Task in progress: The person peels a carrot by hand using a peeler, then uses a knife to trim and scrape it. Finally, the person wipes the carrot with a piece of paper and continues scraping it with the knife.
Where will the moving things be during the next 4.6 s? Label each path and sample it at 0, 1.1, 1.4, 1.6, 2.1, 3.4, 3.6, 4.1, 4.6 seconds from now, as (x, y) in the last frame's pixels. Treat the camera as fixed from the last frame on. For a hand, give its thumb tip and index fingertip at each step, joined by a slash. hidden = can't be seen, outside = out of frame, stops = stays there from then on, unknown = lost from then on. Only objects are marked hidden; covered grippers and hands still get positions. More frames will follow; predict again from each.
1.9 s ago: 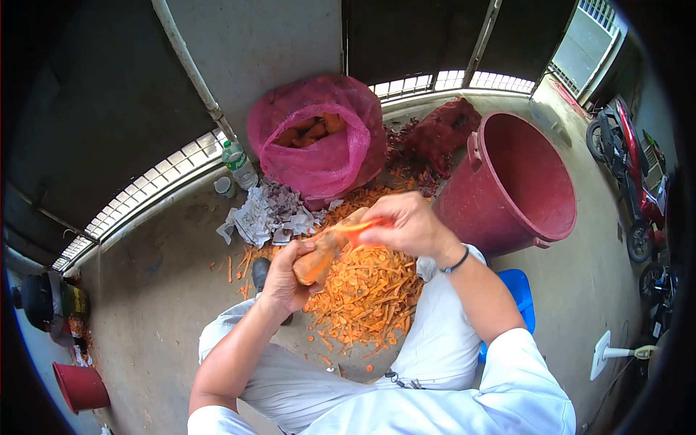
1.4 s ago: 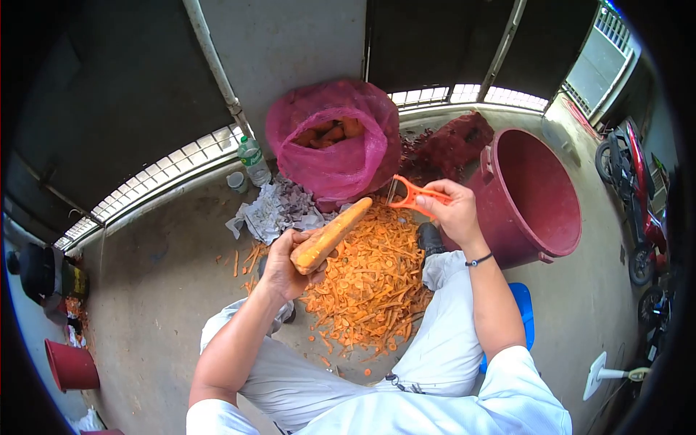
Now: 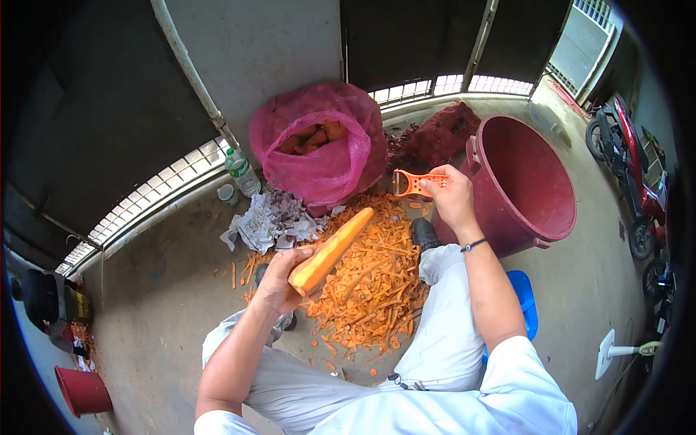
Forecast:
carrot: (332, 251) (348, 247) (347, 248) (348, 249) (333, 263) (340, 266) (332, 256) (337, 251) (348, 256)
orange peeler: (416, 183) (349, 270) (349, 273) (350, 274) (424, 190) (415, 200) (411, 198) (342, 272) (351, 274)
left hand: (308, 249)/(329, 247) (325, 253)/(339, 254) (327, 256)/(342, 256) (330, 257)/(346, 256) (305, 263)/(327, 259) (319, 262)/(338, 266) (314, 252)/(333, 259) (318, 250)/(332, 253) (327, 255)/(342, 262)
right hand: (423, 181)/(430, 176) (361, 267)/(359, 255) (365, 269)/(361, 256) (365, 269)/(362, 260) (429, 187)/(434, 183) (421, 195)/(427, 190) (418, 194)/(424, 189) (348, 272)/(351, 258) (361, 267)/(357, 257)

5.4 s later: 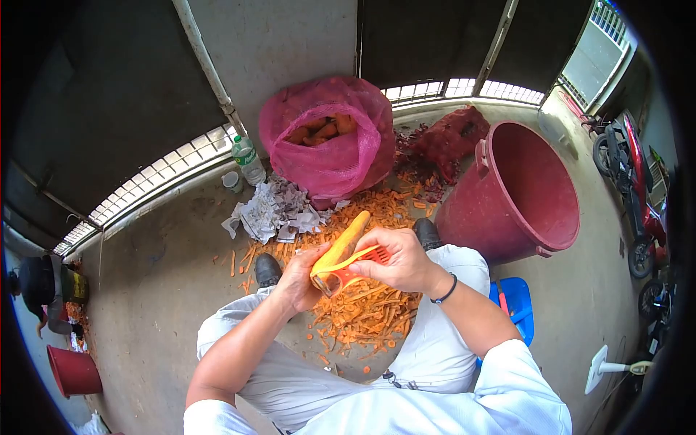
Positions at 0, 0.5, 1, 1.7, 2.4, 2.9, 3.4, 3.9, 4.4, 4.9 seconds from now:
carrot: (341, 248) (350, 253) (347, 264) (334, 249) (339, 242) (330, 230) (344, 245) (346, 253) (342, 250) (348, 247)
orange peeler: (348, 269) (353, 272) (409, 211) (389, 223) (391, 219) (385, 260) (355, 259) (400, 208) (399, 222) (354, 265)
left hand: (324, 243)/(338, 245) (331, 252)/(346, 256) (329, 253)/(348, 254) (331, 250)/(327, 244) (327, 241)/(339, 236) (313, 229)/(327, 221) (330, 238)/(342, 242) (328, 249)/(343, 253) (325, 244)/(339, 250) (331, 244)/(347, 246)
right hand: (356, 266)/(357, 252) (364, 267)/(362, 253) (415, 209)/(418, 203) (395, 220)/(400, 212) (397, 222)/(403, 210) (393, 259)/(378, 242) (359, 261)/(362, 246) (409, 207)/(415, 200) (402, 218)/(408, 210) (358, 267)/(364, 251)

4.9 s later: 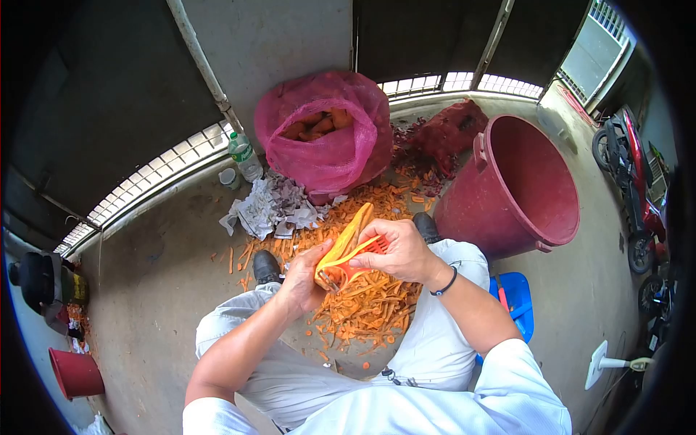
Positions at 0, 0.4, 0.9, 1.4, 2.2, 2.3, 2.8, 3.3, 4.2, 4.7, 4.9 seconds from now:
carrot: (344, 243) (351, 253) (344, 254) (350, 262) (350, 251) (352, 251) (350, 261) (348, 256) (345, 256) (344, 247) (345, 250)
orange peeler: (349, 261) (363, 253) (420, 192) (431, 193) (356, 272) (358, 272) (430, 189) (372, 240) (446, 184) (356, 265) (358, 265)
left hand: (326, 240)/(343, 242) (336, 244)/(351, 251) (326, 252)/(342, 254) (332, 254)/(347, 257) (331, 250)/(344, 254) (332, 250)/(347, 254) (332, 252)/(347, 262) (335, 251)/(348, 254) (321, 254)/(342, 265) (325, 245)/(343, 249) (324, 247)/(341, 252)
right hand: (353, 263)/(359, 247) (368, 249)/(371, 237) (426, 189)/(434, 185) (434, 190)/(441, 185) (358, 271)/(361, 258) (360, 270)/(364, 257) (434, 185)/(439, 182) (375, 243)/(382, 232) (447, 181)/(456, 179) (358, 266)/(363, 253) (360, 261)/(363, 249)

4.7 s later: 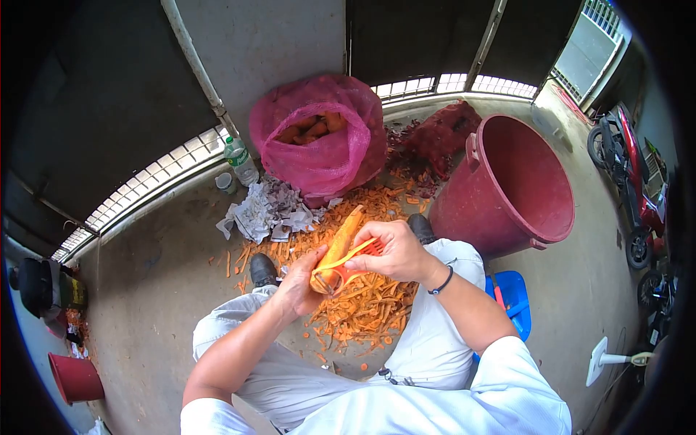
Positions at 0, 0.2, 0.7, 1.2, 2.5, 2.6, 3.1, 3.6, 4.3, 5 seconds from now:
carrot: (337, 247) (338, 251) (331, 250) (339, 241) (344, 272) (350, 279) (341, 252) (315, 225) stops
orange peeler: (347, 263) (350, 263) (377, 231) (345, 269) (512, 270) (512, 287) (490, 314) (485, 320) stops
left hand: (319, 245)/(337, 249) (318, 248)/(335, 252) (317, 245)/(335, 251) (319, 247)/(338, 246) (339, 306)/(323, 270) (343, 304)/(320, 276) (321, 248)/(333, 260) (313, 235)/(321, 218) (311, 229)/(313, 220) (336, 233)/(318, 224)
right hand: (350, 265)/(355, 252) (352, 260)/(355, 248) (381, 232)/(388, 223) (350, 271)/(352, 255) (518, 270)/(520, 270) (517, 287)/(517, 287) (499, 312)/(504, 308) (330, 283)/(330, 255) (342, 275)/(347, 245) (398, 269)/(408, 246)

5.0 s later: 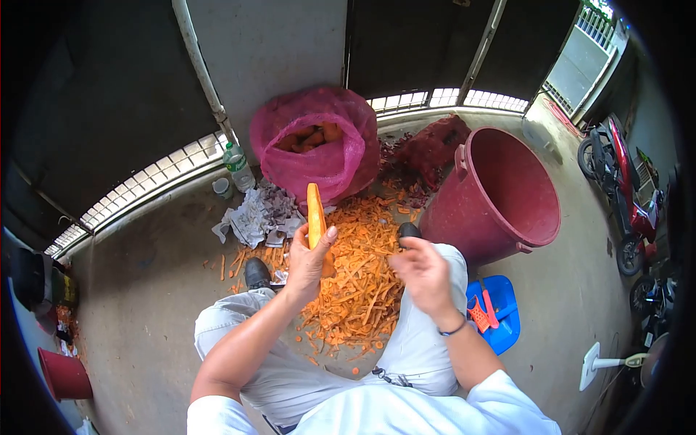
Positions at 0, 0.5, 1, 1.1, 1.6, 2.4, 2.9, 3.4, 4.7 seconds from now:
carrot: (318, 226) (322, 240) (314, 235) (304, 228) (257, 194) (226, 180) (259, 194) (305, 203) (306, 220)
small piece of white paper: hidden hidden hidden hidden hidden (296, 218) (313, 195) (298, 218) (320, 227)
left hand: (335, 229)/(317, 223) (326, 235)/(325, 233) (317, 225)/(320, 230) (302, 216)/(307, 222) (276, 203)/(260, 191) (243, 185)/(229, 178) (268, 194)/(267, 191) (309, 216)/(314, 213) (315, 222)/(311, 218)
right hand: (391, 262)/(400, 243) (343, 247)/(356, 210) (369, 225)/(369, 213) (368, 220)/(367, 215) (320, 214)/(333, 212) (299, 216)/(304, 216) (319, 192)/(323, 187) (315, 245)/(303, 229) (319, 234)/(323, 226)

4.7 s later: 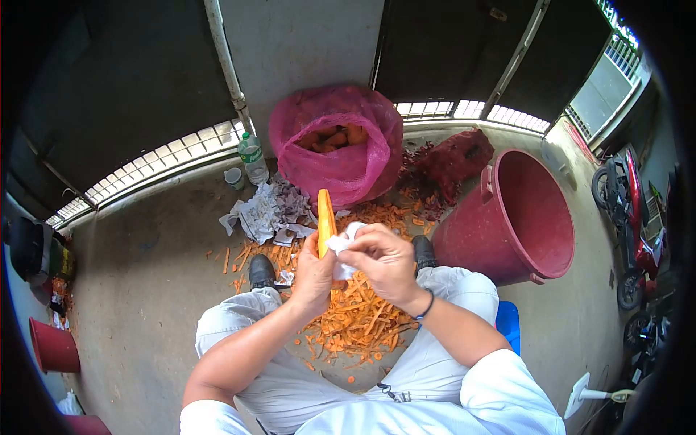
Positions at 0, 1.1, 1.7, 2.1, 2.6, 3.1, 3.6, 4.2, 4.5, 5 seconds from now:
carrot: (327, 234) (326, 240) (328, 239) (329, 233) (335, 234) (342, 245) (351, 240) (343, 248) (340, 246) (328, 235)
small piece of white paper: (345, 248) (369, 226) (389, 234) (390, 227) (396, 222) (358, 242) (338, 256) (354, 244) (381, 225) (365, 301)
left hand: (338, 239)/(332, 232) (333, 232)/(332, 234) (314, 228)/(330, 235) (309, 230)/(331, 231) (322, 237)/(329, 218) (334, 243)/(340, 226) (342, 253)/(350, 236) (337, 248)/(345, 235) (326, 239)/(340, 237) (315, 235)/(325, 222)
right hand: (343, 256)/(349, 247) (383, 233)/(375, 225) (400, 225)/(389, 223) (393, 220)/(390, 216) (398, 215)/(390, 215) (370, 253)/(360, 230) (351, 270)/(341, 255) (360, 268)/(355, 250) (381, 241)/(386, 219) (415, 272)/(410, 258)

